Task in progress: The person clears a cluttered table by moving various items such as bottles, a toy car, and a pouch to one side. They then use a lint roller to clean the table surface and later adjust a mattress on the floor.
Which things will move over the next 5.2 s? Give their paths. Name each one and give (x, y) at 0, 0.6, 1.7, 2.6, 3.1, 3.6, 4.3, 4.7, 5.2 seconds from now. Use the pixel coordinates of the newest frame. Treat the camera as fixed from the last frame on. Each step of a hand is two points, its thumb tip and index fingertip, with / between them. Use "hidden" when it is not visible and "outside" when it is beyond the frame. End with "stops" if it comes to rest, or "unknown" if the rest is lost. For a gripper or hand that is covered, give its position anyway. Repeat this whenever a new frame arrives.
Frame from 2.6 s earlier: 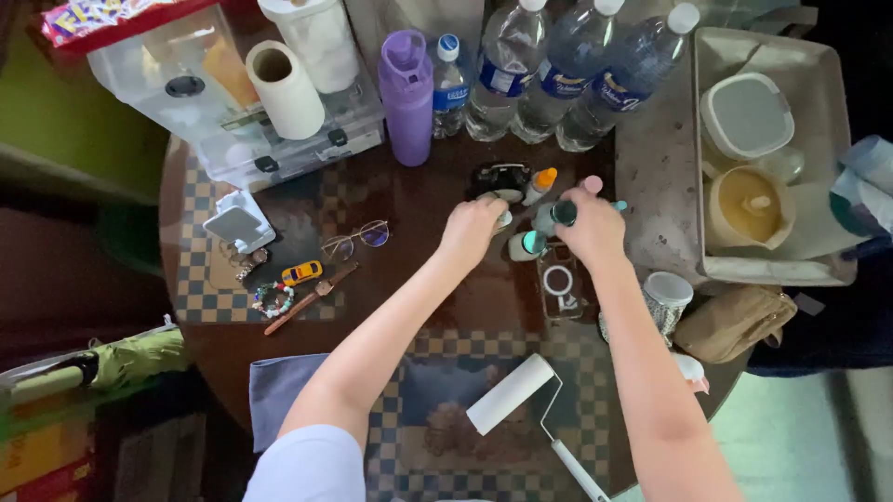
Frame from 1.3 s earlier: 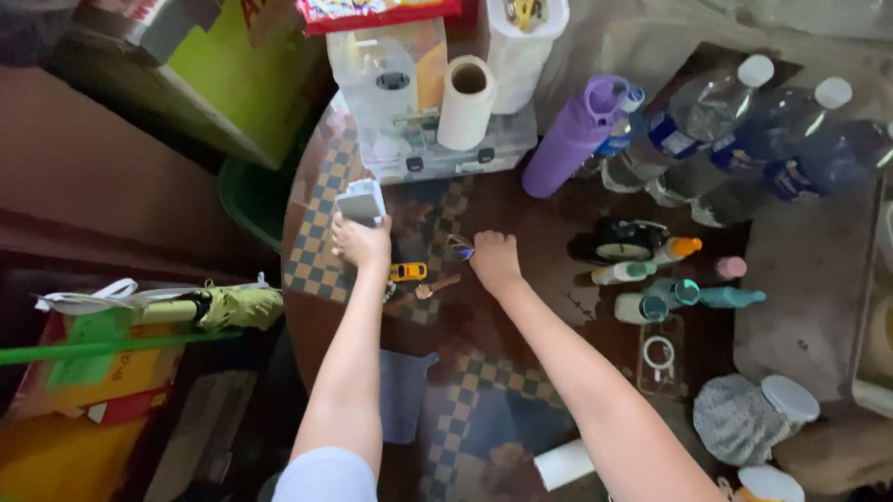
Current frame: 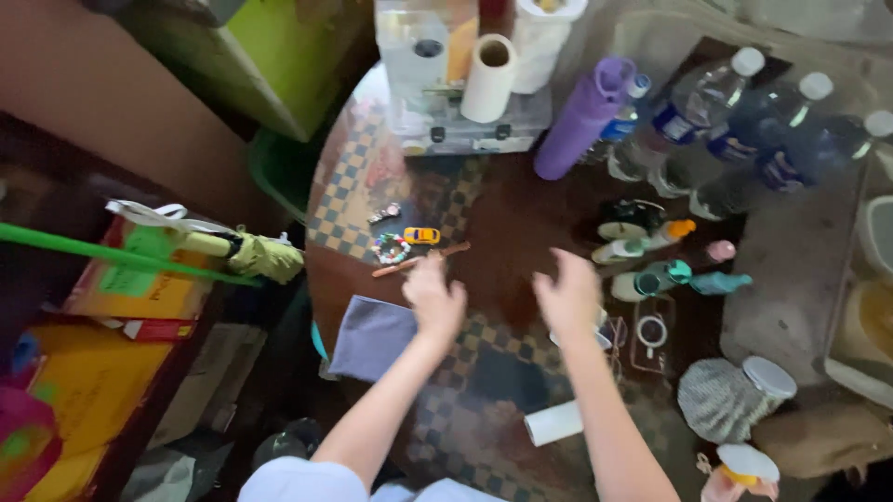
white lint roller: (554, 423) (554, 423) (554, 423) (611, 465) (377, 236) (545, 246) (331, 133) (414, 243) (379, 233)
yellow toy car: (421, 234) (440, 223) (480, 408) (489, 425) stops
colorful beaded bracelet: (392, 248) hidden (479, 367) (482, 389) stops
brown strap watch: (419, 259) (399, 245) hidden (489, 407) stops
metal link watch: (386, 212) (386, 212) (476, 358) (489, 378) stops
left hand: (456, 284)/(440, 257) (377, 240)/(376, 248) (471, 376)/(464, 370) (482, 421)/(477, 394) (467, 411)/(468, 387) (463, 402)/(465, 380) (466, 405)/(467, 381) (455, 400)/(456, 377) (458, 402)/(458, 377)
right hand: (541, 276)/(556, 249) (440, 234)/(448, 224) (483, 423)/(490, 410) outside (422, 241)/(431, 252) (597, 229)/(600, 244) (354, 163)/(358, 175) (444, 264)/(452, 282) (420, 245)/(428, 257)

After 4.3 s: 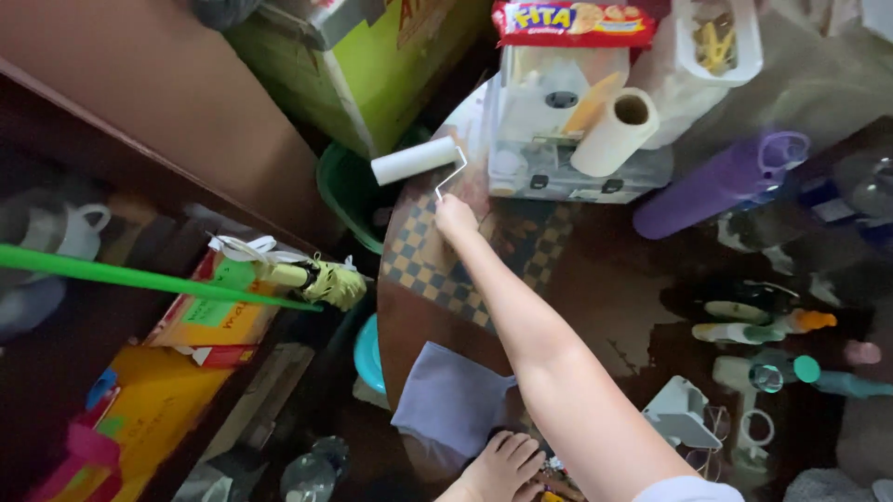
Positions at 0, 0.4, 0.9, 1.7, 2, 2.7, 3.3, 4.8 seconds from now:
white lint roller: (414, 160) (493, 290) (459, 276) (635, 282) (531, 244) (675, 475) outside (628, 386)
white phone stand: (681, 413) (681, 413) (681, 413) (681, 413) (681, 413) (681, 413) (649, 340) (569, 228)
left hand: (541, 485)/(543, 456) (535, 482)/(536, 453) (537, 484)/(538, 454) (538, 483)/(541, 454) (539, 484)/(541, 455) (602, 424)/(611, 400) (625, 341)/(640, 338) (751, 299)/(775, 273)
right hand: (440, 198)/(440, 209) (535, 325)/(540, 344) (510, 300)/(515, 312) (687, 274)/(691, 265) (589, 264)/(591, 274) outside outside (878, 384)/(887, 379)

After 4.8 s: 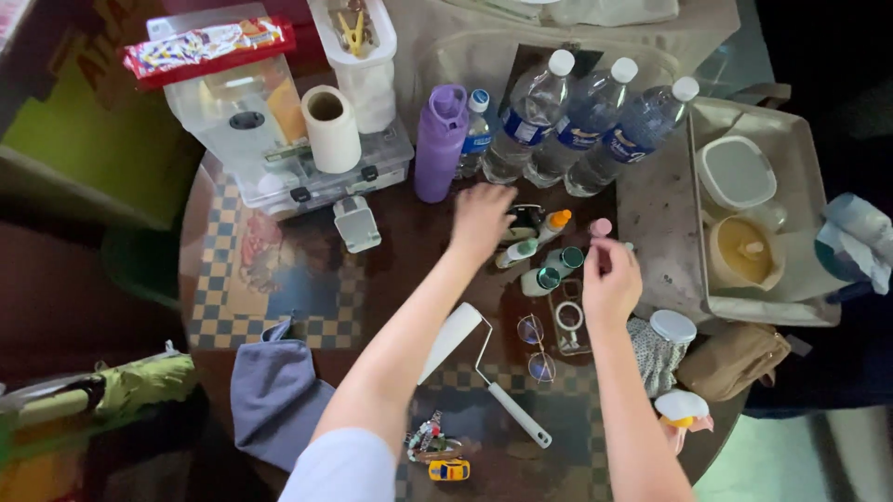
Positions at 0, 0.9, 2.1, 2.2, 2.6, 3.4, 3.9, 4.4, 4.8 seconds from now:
black alarm clock: (520, 222) (298, 244) (303, 230) stops
small white bottle with green cap: (518, 252) (518, 252) (518, 252) (518, 252) (518, 252) (518, 252) (525, 246) (435, 228) (405, 210)
small bottle with orange cap: (554, 224) (554, 224) (554, 224) (554, 224) (554, 224) (554, 224) (553, 220) (472, 232) (426, 205)
frosted bottle with mint cap: (540, 280) (540, 280) (549, 269) (550, 280) (454, 247) (369, 195) (378, 196) stops
clear bottle with dark green cap: (565, 259) (565, 259) (568, 252) (564, 256) (581, 232) (403, 185) stops
left hand: (511, 220)/(514, 193) (274, 224)/(266, 228) (551, 292)/(553, 270) (545, 294)/(545, 274) (454, 257)/(451, 233) (378, 198)/(378, 190) (528, 261)/(534, 226) (433, 231)/(430, 226) (402, 211)/(399, 199)
right hand: (593, 250)/(594, 244) (566, 284)/(566, 280) (572, 270)/(569, 247) (569, 272)/(568, 245) (582, 245)/(597, 218) (404, 208)/(403, 181) (557, 225)/(560, 205) (469, 231)/(469, 223) (424, 204)/(421, 195)

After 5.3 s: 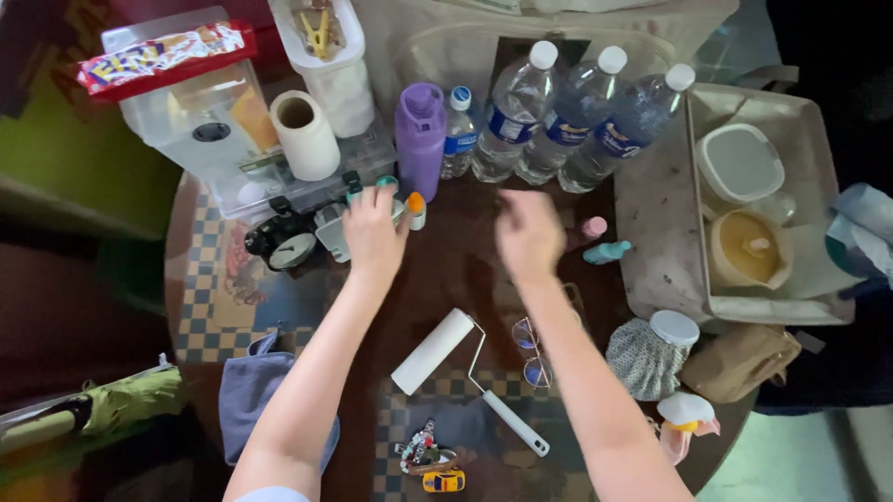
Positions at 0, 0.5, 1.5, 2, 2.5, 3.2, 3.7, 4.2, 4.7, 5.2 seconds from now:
white lint roller: (433, 350) (433, 350) (433, 350) (433, 350) (453, 360) (405, 357) stops
yellow toy car: (444, 481) (444, 481) (444, 481) (444, 481) (444, 481) (450, 484) (439, 496) (366, 423) (244, 302) (222, 306)
colorful beaded bracelet: (420, 448) (420, 448) (420, 448) (420, 448) (420, 448) (428, 444) (428, 442) (421, 444) (404, 449) (403, 433)
small pink bottle: (590, 230) hidden hidden (415, 216) stops
light blue spray bottle: (607, 252) (615, 253) (442, 219) (438, 210) stops
left hand: (406, 221)/(393, 191) (599, 251)/(605, 236) (408, 231)/(402, 232) (420, 237)/(410, 218) (419, 366)/(396, 343) (408, 464)/(415, 448) (418, 465)/(425, 437) (411, 467)/(412, 439) (410, 465)/(404, 434) (396, 431)/(393, 422)
right hand: (507, 212)/(502, 191) (618, 253)/(623, 252) (448, 218)/(447, 208) (462, 254)/(473, 231) (517, 416)/(527, 421) (455, 497)/(457, 454) (453, 499)/(451, 476) (400, 410)/(393, 394) (282, 298)/(287, 293) (397, 378)/(392, 381)

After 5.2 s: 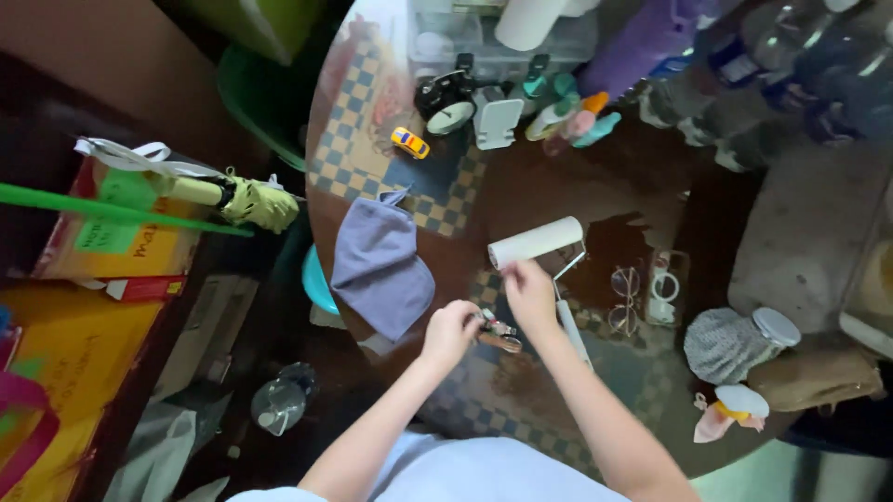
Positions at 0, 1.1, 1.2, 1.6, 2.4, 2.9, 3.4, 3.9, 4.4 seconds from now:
white lint roller: (536, 241) (536, 241) (536, 241) (536, 241) (536, 241) (536, 241) (536, 241) (536, 241) (561, 306)
colorful beaded bracelet: (491, 323) (452, 287) (443, 270) (426, 212) (432, 169) (427, 160) stops
brown strap watch: (500, 340) (500, 340) (500, 340) (500, 340) (462, 288) (485, 255) (457, 188) (463, 178) (463, 178)
metal link watch: (505, 330) (479, 309) (472, 281) (461, 171) (460, 158) stops
left hand: (481, 320)/(480, 312) (441, 285)/(443, 277) (432, 267)/(434, 260) (416, 210)/(415, 203) (425, 161)/(425, 155) (465, 195)/(472, 204) (443, 187)/(439, 199) (454, 221)/(437, 190) (415, 178)/(399, 144)
right hand: (508, 274)/(503, 274) (482, 323)/(487, 315) (472, 289)/(480, 283) (453, 168)/(462, 169) (466, 298)/(469, 283) (472, 251)/(475, 261) (488, 167)/(488, 182) (556, 229)/(566, 218) (573, 379)/(569, 383)

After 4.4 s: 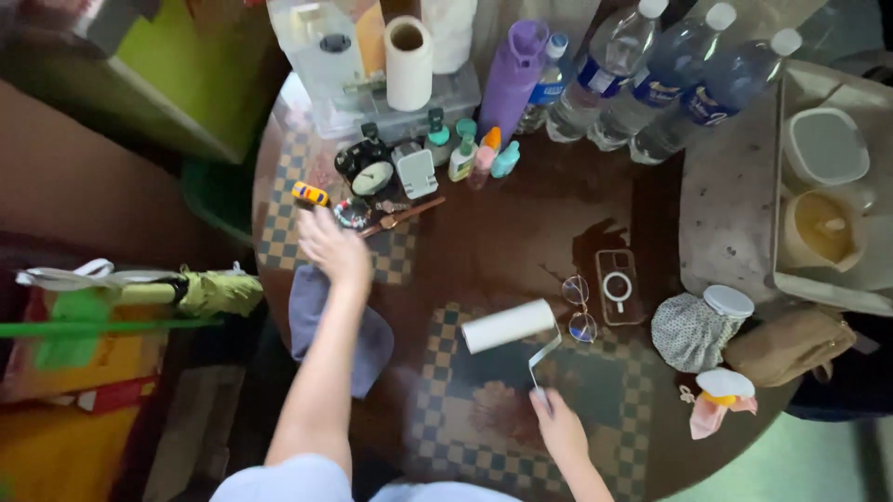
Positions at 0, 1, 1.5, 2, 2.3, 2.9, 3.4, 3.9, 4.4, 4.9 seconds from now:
white lint roller: (508, 325) (515, 202) (528, 413) (523, 392) (526, 403) (526, 403) (526, 403) (526, 403) (578, 298) (588, 231)
wire-rimmed eyeglasses: (579, 310) (579, 310) (579, 310) (581, 320) (560, 313) (461, 266) (452, 227) (490, 211) (483, 216) (483, 216)
yellow toy car: (311, 194) (443, 228) (440, 238) stops
clear phone case with white ring: (617, 286) (617, 286) (617, 286) (617, 286) (617, 286) (518, 229) (482, 211) (498, 213) stops
left hand: (344, 235)/(321, 208) (445, 239)/(431, 232) (511, 283)/(511, 262) (573, 307)/(580, 299) (552, 299)/(550, 291) (446, 269)/(440, 256) (441, 235)/(429, 225) (484, 217)/(476, 202) (449, 288)/(441, 267) (437, 310)/(431, 282)
right hand: (535, 395)/(537, 400) (512, 269)/(506, 274) (560, 497)/(553, 498) (568, 457)/(576, 459) (636, 338)/(656, 331) (534, 252)/(531, 214) (498, 231)/(507, 185) (585, 443)/(591, 424) (596, 376)/(594, 370) (587, 282)/(586, 292)

